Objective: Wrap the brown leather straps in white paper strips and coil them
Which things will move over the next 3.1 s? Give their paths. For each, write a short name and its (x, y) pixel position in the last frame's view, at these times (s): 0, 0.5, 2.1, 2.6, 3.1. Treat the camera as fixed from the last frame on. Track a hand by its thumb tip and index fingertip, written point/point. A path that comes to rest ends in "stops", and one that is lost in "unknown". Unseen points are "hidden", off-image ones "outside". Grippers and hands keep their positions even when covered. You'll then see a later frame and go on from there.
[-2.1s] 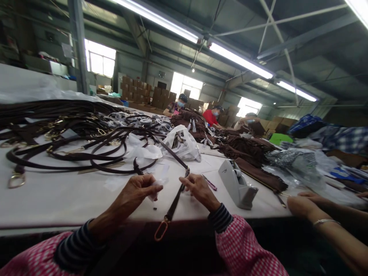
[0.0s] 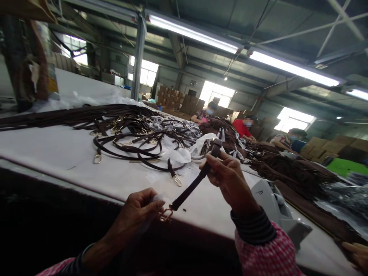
brown leather strap with gold clasps: (212, 156) (211, 141) (208, 150) (221, 167) (217, 181)
long white paper sleeve: (147, 216) (140, 237) (158, 226) (179, 207) (193, 194)
left hand: (167, 198)/(160, 206) (167, 206)/(158, 216) (182, 185)/(183, 199) unknown
right hand: (208, 154)/(208, 158) (207, 130)/(213, 135) (209, 141)/(211, 145) (209, 170)/(210, 175) (222, 172)/(220, 180)

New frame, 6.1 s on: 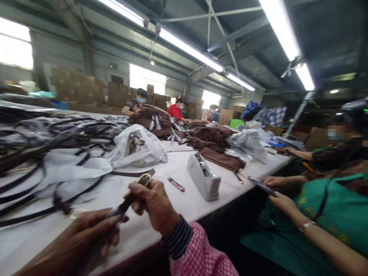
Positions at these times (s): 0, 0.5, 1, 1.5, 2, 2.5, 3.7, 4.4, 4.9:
brown leather strap with gold clasps: (133, 194) (100, 207) (110, 195) (91, 202) (61, 219) (65, 213) (63, 206) (82, 201) (84, 223)
long white paper sleeve: (103, 234) outside (58, 265) (51, 248) outside hidden outside outside outside
left hand: (120, 216)/(123, 225) (80, 237)/(98, 238) (72, 250)/(96, 252) (83, 241)/(86, 250) outside outside outside (71, 256)/outside (76, 251)/(94, 249)
right hand: (123, 186)/(124, 191) (81, 225)/(76, 219) (72, 248)/(65, 237) (57, 223)/(65, 220) (23, 233)/(42, 227) (11, 265)/(33, 247) (21, 243)/(28, 242) (48, 230)/(59, 226) (93, 181)/(90, 187)

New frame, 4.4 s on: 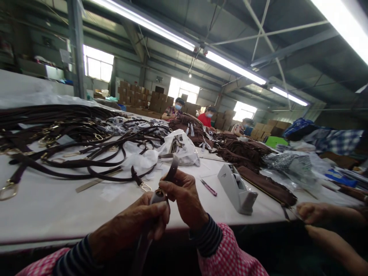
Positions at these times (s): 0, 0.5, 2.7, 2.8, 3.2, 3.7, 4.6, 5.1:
brown leather strap with gold clasps: (170, 173) (169, 187) (174, 84) (167, 82) (169, 87) (171, 101) (163, 17) outside
long white paper sleeve: (145, 239) (142, 237) hidden (128, 165) (103, 183) (105, 186) (111, 135) (146, 126)
left hand: (168, 202)/(168, 223) (169, 200)/(171, 206) unknown
right hand: (160, 183)/(162, 183) (176, 163)/(170, 167) (162, 73)/(142, 66) (173, 63)/(157, 59) (182, 48)/(158, 57) (195, 63)/(174, 64) outside unknown

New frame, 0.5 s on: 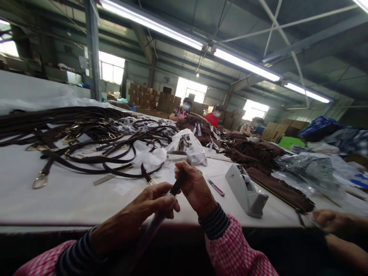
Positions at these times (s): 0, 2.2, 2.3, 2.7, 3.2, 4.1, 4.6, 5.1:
brown leather strap with gold clasps: (177, 185) (182, 85) (176, 83) (178, 88) (180, 101) (174, 22) outside (214, 26)
long white paper sleeve: (152, 230) hidden (141, 161) (119, 176) (120, 179) (127, 133) (158, 125) (178, 121)
right hand: (184, 162)/(178, 166) (171, 75)/(153, 69) (182, 65)/(167, 62) (191, 50)/(169, 60) (203, 64)/(183, 66) outside unknown

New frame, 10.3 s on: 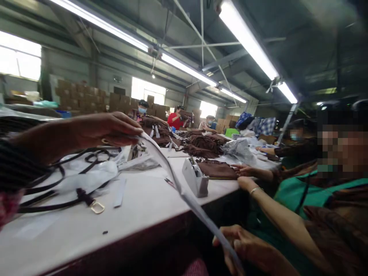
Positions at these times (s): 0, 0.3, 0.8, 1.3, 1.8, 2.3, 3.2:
brown leather strap with gold clasps: (187, 195) (196, 204) (187, 207) (188, 200) (192, 182) (185, 195) (150, 195)
long white paper sleeve: (187, 195) (196, 204) (190, 213) (191, 207) (192, 182) (185, 195) (148, 200)
left hand: (146, 129)/(144, 132) (174, 177)/(163, 183) (169, 178)/(156, 187) (167, 180)/(155, 184) (163, 184)/(155, 193) (167, 213)/(165, 223) (151, 183)/(159, 186)
right hand: (232, 244)/(218, 248) (199, 197)/(192, 213) (177, 183)/(178, 198) (179, 181)/(178, 198) (191, 178)/(197, 191) (184, 190)/(186, 196) (145, 208)/(142, 217)

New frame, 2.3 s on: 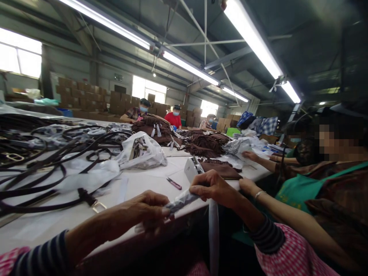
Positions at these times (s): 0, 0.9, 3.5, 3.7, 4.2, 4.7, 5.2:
brown leather strap with gold clasps: (190, 196) (154, 196) hidden hidden (177, 193) (172, 191) (174, 194)
long white paper sleeve: (190, 196) (152, 201) hidden hidden (177, 193) (174, 200) (174, 194)
left hand: (172, 215)/(170, 225) (156, 185)/(164, 187) unknown
right hand: (189, 191)/(191, 197) (149, 210)/(146, 218) unknown

